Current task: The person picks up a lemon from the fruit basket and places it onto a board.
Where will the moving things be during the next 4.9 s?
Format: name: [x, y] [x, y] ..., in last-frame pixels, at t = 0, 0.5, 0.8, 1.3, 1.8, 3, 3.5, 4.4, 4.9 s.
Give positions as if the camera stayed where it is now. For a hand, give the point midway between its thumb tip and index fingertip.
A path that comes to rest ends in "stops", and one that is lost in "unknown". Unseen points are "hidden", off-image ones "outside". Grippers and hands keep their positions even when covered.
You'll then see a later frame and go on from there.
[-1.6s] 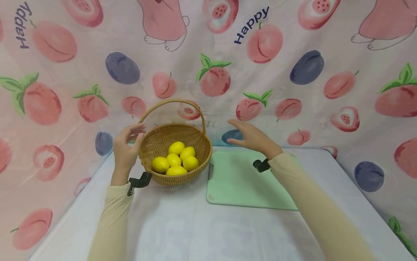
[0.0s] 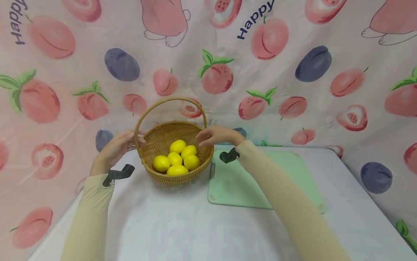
yellow lemon: [192, 162] [192, 162] [192, 162] [192, 162] [192, 162] [190, 165] [191, 165] [191, 160] [193, 154]
right hand: [198, 143] [189, 149] [188, 152] [190, 154] [193, 155] [190, 165] [192, 164] [193, 159] [195, 152]

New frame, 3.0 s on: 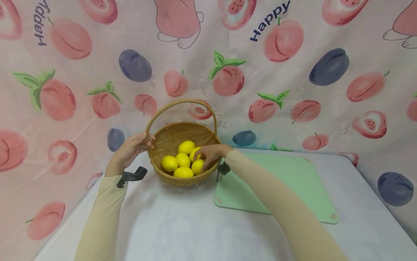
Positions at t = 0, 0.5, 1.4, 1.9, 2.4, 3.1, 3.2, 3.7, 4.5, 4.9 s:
yellow lemon: [199, 167] [199, 167] [200, 162] [202, 155] [203, 149] [222, 147] [226, 147] [248, 152] [286, 157] [295, 158]
right hand: [198, 166] [200, 166] [201, 161] [203, 153] [206, 147] [225, 146] [229, 146] [251, 151] [288, 155] [298, 157]

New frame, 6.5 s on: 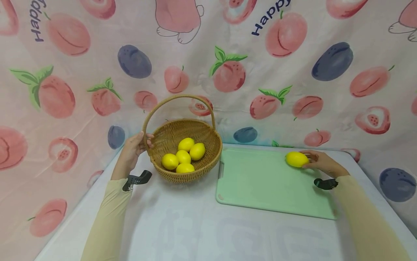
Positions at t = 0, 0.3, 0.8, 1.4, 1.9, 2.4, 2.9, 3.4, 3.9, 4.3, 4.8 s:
right hand: [300, 159] [298, 159] [301, 161] [301, 158] [299, 158] [300, 160] [304, 153] [298, 132] [261, 123] [231, 126] [204, 133]

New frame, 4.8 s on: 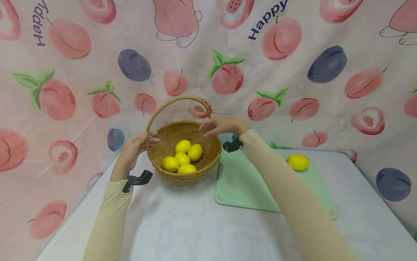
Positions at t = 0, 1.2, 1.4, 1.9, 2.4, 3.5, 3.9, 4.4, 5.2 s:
yellow lemon: [170, 164] [170, 164] [170, 164] [170, 164] [169, 164] [173, 167] [174, 167] [177, 167] [178, 166]
right hand: [203, 134] [171, 153] [168, 155] [167, 159] [170, 162] [173, 165] [175, 164] [177, 164] [179, 166]

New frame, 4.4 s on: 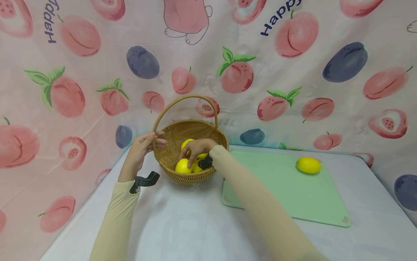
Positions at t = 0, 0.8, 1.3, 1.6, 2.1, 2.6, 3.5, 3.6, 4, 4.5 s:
yellow lemon: [184, 167] [185, 166] [183, 164] [184, 158] [189, 152] [199, 148] [229, 144] [233, 145] [241, 149] [244, 152]
right hand: [184, 163] [186, 166] [185, 163] [185, 155] [191, 149] [201, 145] [232, 143] [235, 144] [245, 148] [247, 151]

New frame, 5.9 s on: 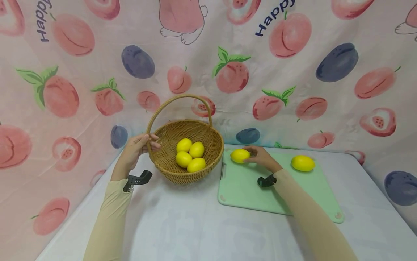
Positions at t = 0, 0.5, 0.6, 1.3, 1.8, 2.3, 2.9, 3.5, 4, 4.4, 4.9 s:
right hand: [243, 155] [242, 156] [242, 156] [242, 156] [242, 157] [243, 157] [242, 156] [242, 155] [247, 144] [241, 132] [222, 130]

